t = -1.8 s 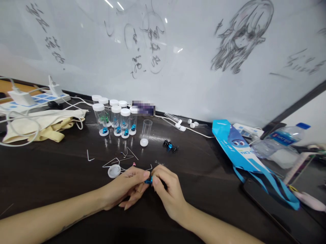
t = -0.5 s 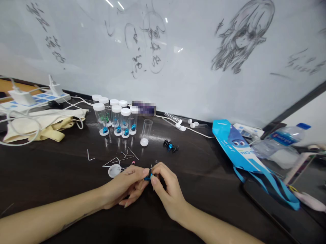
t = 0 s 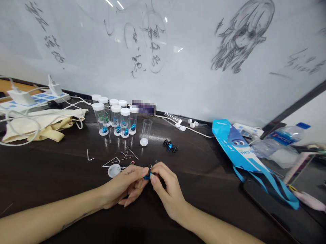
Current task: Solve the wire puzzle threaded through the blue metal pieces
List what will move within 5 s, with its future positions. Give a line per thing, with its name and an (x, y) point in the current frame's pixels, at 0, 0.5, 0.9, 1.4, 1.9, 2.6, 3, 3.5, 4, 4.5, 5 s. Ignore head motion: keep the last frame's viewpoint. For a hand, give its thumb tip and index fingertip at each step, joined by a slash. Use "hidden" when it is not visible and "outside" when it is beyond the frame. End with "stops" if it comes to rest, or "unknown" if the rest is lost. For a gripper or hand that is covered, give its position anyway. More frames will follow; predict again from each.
right hand: (152, 175)/(152, 185) (154, 175)/(155, 192) (152, 176)/(150, 179) (152, 176)/(151, 183) (153, 174)/(154, 191) (154, 175)/(155, 192) (152, 178)/(150, 180) (152, 176)/(153, 185) (153, 176)/(153, 188) (153, 174)/(157, 193) (153, 174)/(155, 192)

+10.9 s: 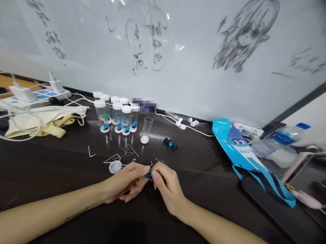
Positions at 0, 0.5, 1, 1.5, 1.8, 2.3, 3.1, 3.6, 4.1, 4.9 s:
right hand: (154, 172)/(155, 185) (154, 171)/(154, 188) (154, 170)/(154, 188) (154, 171)/(154, 186) (153, 171)/(154, 184) (153, 171)/(154, 185) (153, 170)/(153, 182) (152, 172)/(150, 177) (153, 171)/(154, 183) (154, 170)/(155, 186)

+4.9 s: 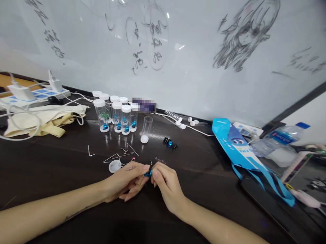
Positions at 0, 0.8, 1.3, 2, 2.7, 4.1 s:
right hand: (154, 170)/(155, 185) (153, 171)/(155, 183) (154, 169)/(156, 186) (153, 170)/(156, 186) (155, 168)/(157, 188) (159, 165)/(153, 183)

